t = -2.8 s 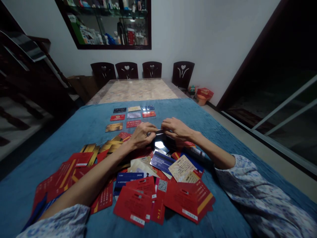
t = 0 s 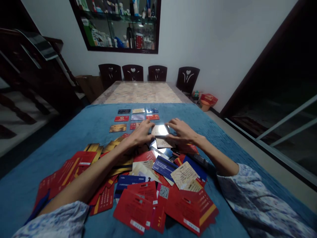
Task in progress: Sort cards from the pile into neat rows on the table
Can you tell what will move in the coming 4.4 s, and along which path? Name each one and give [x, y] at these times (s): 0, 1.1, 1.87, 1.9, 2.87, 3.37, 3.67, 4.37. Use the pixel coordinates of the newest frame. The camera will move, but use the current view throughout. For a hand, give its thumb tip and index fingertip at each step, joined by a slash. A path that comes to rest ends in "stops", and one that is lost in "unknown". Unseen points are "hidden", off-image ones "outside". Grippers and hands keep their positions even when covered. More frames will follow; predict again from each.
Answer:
cream card with printed text: [160, 130] [145, 117] [138, 111] stops
left hand: [153, 136]/[155, 128] [141, 121]/[141, 117] [135, 116]/[136, 113] [135, 116]/[136, 113] [135, 116]/[134, 115] [134, 116]/[135, 115] [133, 116]/[134, 115] [134, 113]/[136, 110]
right hand: [165, 136]/[163, 127] [152, 121]/[151, 117] [145, 115]/[145, 112] [145, 115]/[145, 112] [144, 113]/[143, 113] [143, 113]/[142, 112] unknown

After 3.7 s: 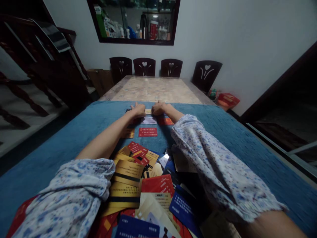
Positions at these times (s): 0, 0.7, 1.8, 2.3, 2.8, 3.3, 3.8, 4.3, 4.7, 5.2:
orange-gold patterned card: [129, 170] [129, 170] [129, 170] [129, 170] [129, 170] [129, 171] [130, 168] [130, 157] [132, 154] [135, 151]
left hand: [143, 117]/[144, 115] [144, 113]/[146, 110] [131, 143]/[135, 141] [125, 161]/[128, 159] [117, 180]/[123, 172] [119, 180]/[121, 173] [119, 173]/[122, 172] [119, 157]/[124, 160] [120, 156]/[129, 154] [123, 155]/[130, 146]

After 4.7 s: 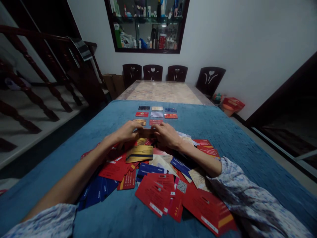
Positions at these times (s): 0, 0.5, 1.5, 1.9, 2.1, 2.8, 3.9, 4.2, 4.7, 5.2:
orange-gold patterned card: [146, 133] [148, 132] [148, 132] [148, 132] [148, 132] [144, 129] [139, 123] stops
left hand: [137, 134]/[143, 134] [139, 134]/[144, 129] [140, 137]/[143, 131] [140, 137]/[144, 129] [140, 137]/[144, 129] [136, 133]/[142, 124] [132, 127]/[135, 120] [132, 126]/[135, 120] [132, 126]/[136, 120] [133, 126]/[135, 123]
right hand: [156, 133]/[151, 129] [157, 134]/[152, 128] [153, 137]/[154, 130] [154, 137]/[154, 129] [154, 138]/[154, 129] [152, 133]/[151, 126] [145, 128]/[145, 122] stops

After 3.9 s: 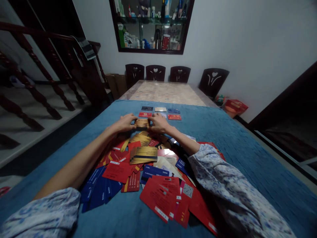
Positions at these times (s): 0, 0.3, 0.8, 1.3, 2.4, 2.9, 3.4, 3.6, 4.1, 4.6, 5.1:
left hand: [135, 127]/[138, 121] [135, 126]/[138, 120] [135, 126]/[139, 120] [136, 126]/[138, 123] [136, 126]/[137, 123] [134, 126]/[136, 123] [134, 130]/[138, 125] [135, 133]/[139, 127] [138, 139]/[143, 135] [139, 147]/[143, 145] [139, 158]/[144, 152]
right hand: [149, 128]/[149, 123] [149, 127]/[149, 122] [149, 126]/[149, 123] [149, 126]/[149, 124] [148, 126]/[149, 124] [149, 126]/[150, 122] [153, 127]/[152, 122] [154, 131]/[152, 125] [154, 141]/[153, 136] [151, 148]/[150, 144] [153, 163]/[152, 152]

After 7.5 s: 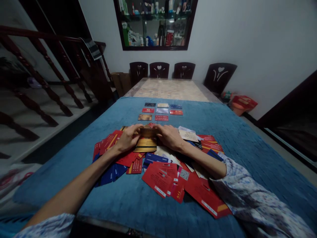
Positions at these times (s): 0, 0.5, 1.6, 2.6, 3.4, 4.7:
gold card with black stripe: [148, 132] [149, 132] [148, 131] [147, 125] [145, 118] [144, 116]
left hand: [138, 134]/[143, 128] [139, 135]/[144, 128] [140, 135]/[145, 126] [139, 130]/[144, 122] [138, 123]/[142, 117] [139, 121]/[142, 116]
right hand: [159, 134]/[152, 128] [160, 136]/[153, 126] [157, 137]/[154, 127] [154, 131]/[152, 123] [150, 124]/[151, 119] [151, 121]/[151, 118]

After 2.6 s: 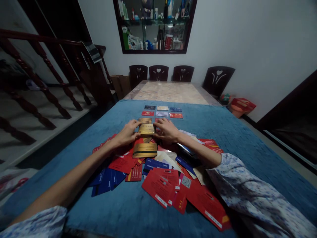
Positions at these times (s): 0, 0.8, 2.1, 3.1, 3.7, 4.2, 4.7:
gold card with black stripe: [147, 130] [144, 122] stops
left hand: [138, 134]/[144, 126] [138, 127]/[141, 121] [138, 124]/[141, 119] [139, 124]/[141, 121] [138, 124]/[141, 121] [139, 124]/[141, 121] [145, 123]/[147, 120]
right hand: [154, 135]/[152, 127] [150, 128]/[151, 123] [151, 124]/[151, 121] [151, 124]/[151, 122] [151, 124]/[152, 121] [156, 121]/[155, 118] [164, 122]/[163, 120]

